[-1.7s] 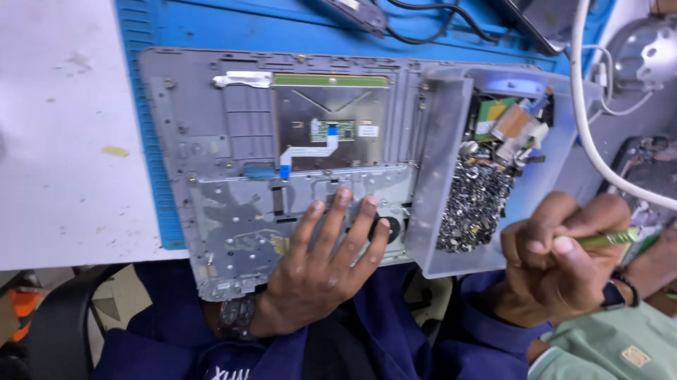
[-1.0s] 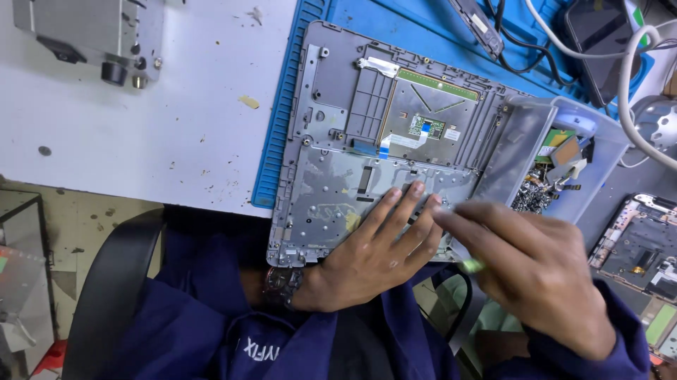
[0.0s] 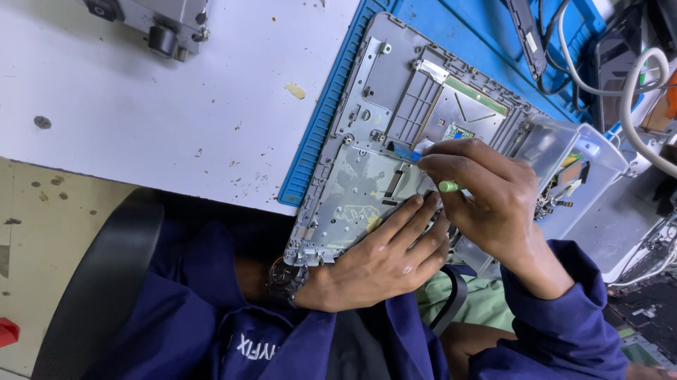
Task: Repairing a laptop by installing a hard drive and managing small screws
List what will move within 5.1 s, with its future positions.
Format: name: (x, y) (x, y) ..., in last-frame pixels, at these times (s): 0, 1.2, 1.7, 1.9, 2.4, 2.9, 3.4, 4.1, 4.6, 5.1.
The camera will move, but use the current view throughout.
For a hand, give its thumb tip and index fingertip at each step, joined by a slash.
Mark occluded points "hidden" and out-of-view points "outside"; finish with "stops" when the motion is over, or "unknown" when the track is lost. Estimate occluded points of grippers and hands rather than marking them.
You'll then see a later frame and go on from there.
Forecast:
green precision screwdriver: (444, 185) (459, 183) (446, 181) (440, 195) (452, 204) (437, 179) (430, 176) (494, 210) (464, 183) (456, 176)
left hand: (435, 252)/(442, 236) (398, 225)/(428, 164) (419, 196)/(423, 165) (419, 197)/(424, 160) (416, 196)/(431, 150) (407, 205)/(426, 150) (411, 198)/(423, 151) (411, 192)/(418, 165) (410, 192)/(426, 162) (409, 206)/(427, 150)
right hand: (448, 167)/(424, 166) (458, 176)/(442, 168) (453, 173)/(426, 166) (452, 175)/(436, 179) (449, 183)/(454, 189) (443, 169)/(429, 161) (429, 170)/(423, 160) (466, 215)/(463, 197) (479, 195)/(474, 196) (487, 185)/(465, 188)

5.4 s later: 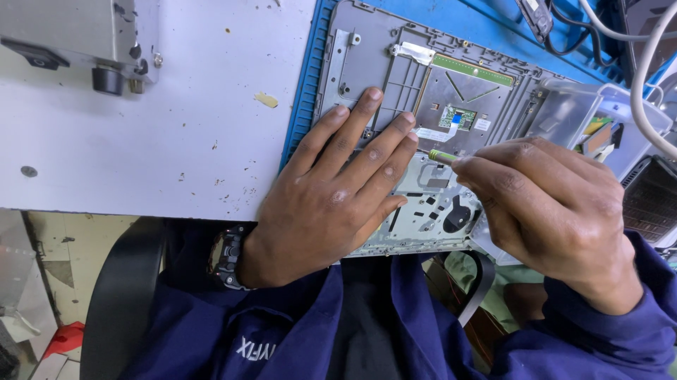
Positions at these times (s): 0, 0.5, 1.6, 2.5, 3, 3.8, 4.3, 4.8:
green precision screwdriver: (451, 159) (449, 159) (441, 168) (449, 163) (444, 163) (442, 160) (443, 160) (435, 156)
right hand: (475, 169)/(463, 171) (479, 168)/(459, 171) (437, 177)/(489, 197) (457, 183)/(471, 183) (464, 176)/(469, 177) (469, 163)/(469, 182) (459, 172)/(468, 165) (472, 153)/(466, 181)

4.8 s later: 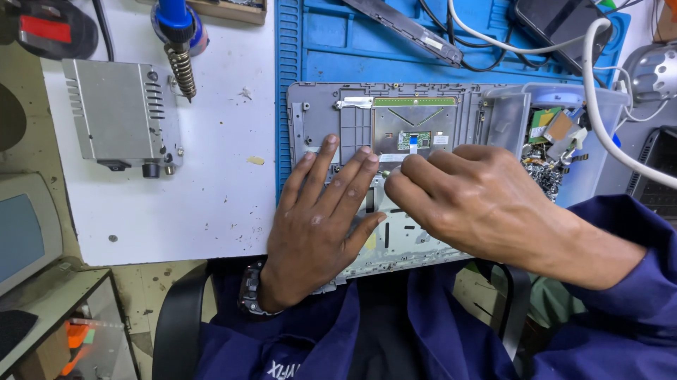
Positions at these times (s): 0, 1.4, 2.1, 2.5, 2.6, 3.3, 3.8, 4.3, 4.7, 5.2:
green precision screwdriver: (388, 175) (426, 178) (599, 213) (570, 219) (552, 226) (574, 255) (647, 251) (625, 247) (645, 221) (634, 217)
clear plastic box of screws and parts: (548, 146) (548, 146) (548, 146) (548, 146) (548, 146) (610, 182) outside (662, 196) outside (673, 173)
left hand: (387, 213)/(376, 158) (386, 214)/(375, 159) (388, 222)/(394, 171) (449, 281)/(454, 218) (450, 281)/(464, 220) (432, 239)/(462, 218) (421, 245)/(459, 221) (436, 249)/(465, 228) (433, 253)/(467, 229) (421, 260)/(467, 229)
right hand: (417, 166)/(418, 190) (424, 192)/(450, 186) (598, 225)/(579, 218) (544, 259)/(549, 232) (521, 271)/(537, 242) (564, 266)/(562, 273) (595, 255)/(623, 281) (586, 248)/(611, 276) (617, 224)/(636, 254) (631, 234)/(639, 252)

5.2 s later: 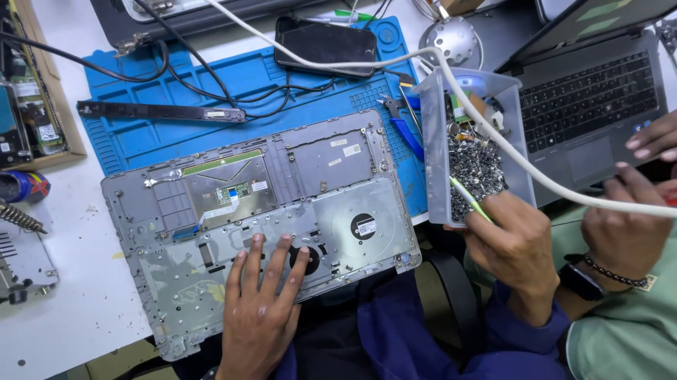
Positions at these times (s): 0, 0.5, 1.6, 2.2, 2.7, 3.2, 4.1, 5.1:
green precision screwdriver: (469, 197) (461, 194) hidden outside hidden hidden outside hidden
clear plastic box of screws and parts: (474, 148) (472, 142) (438, 148) (438, 148) (438, 148) (438, 148) outside outside
2.5-inch hard drive in metal bracket: hidden hidden outside outside hidden hidden (340, 165) (340, 165)
left hand: (287, 291)/(307, 249) (288, 295)/(307, 248) (307, 279)/(316, 242) (307, 275)/(312, 242) (289, 268)/(300, 237) (288, 276)/(301, 242) (307, 287)/(311, 242) (304, 291)/(313, 247)
right hand: (474, 214)/(484, 230) (467, 208)/(478, 224) (462, 221)/(471, 186) outside unknown

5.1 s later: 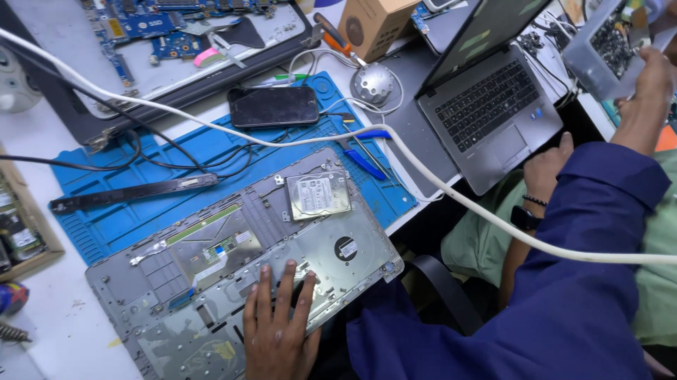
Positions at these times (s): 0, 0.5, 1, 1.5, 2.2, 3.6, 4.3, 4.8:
green precision screwdriver: hidden hidden (531, 78) outside hidden hidden (335, 151) (344, 155)
clear plastic box of screws and parts: (613, 47) (554, 76) (462, 120) outside (229, 84) hidden hidden hidden
left hand: (314, 319)/(313, 274) (319, 318)/(311, 274) (317, 318)/(309, 275) (316, 308)/(313, 275) (308, 305)/(310, 273) (302, 295)/(308, 272) (365, 327)/(344, 274) (387, 308)/(390, 259)

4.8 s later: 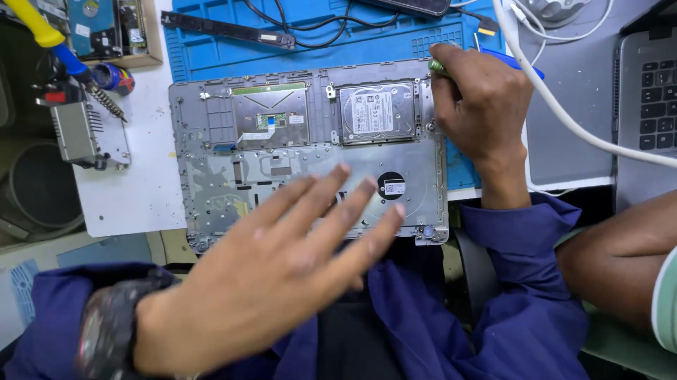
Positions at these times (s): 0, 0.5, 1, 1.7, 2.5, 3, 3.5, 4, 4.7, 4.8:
2.5-inch hard drive in metal bracket: (377, 112) (382, 111) (368, 106) (261, 51) (280, 81) (298, 110) (357, 108) (370, 115) stops
left hand: (356, 254)/(393, 206) (368, 148)/(373, 86) (354, 134)/(356, 87) (274, 107)/(239, 22) (282, 122)/(261, 32) (296, 136)/(284, 66) (348, 134)/(346, 68) (367, 139)/(361, 78) stops
right hand: (444, 69)/(432, 53) (440, 71)/(426, 58) (445, 67)/(431, 55) (448, 70)/(434, 62) (453, 79)/(436, 69) (459, 70)/(439, 50) (459, 70)/(439, 49) (464, 67)/(444, 47) (458, 71)/(439, 54) (459, 71)/(439, 55)

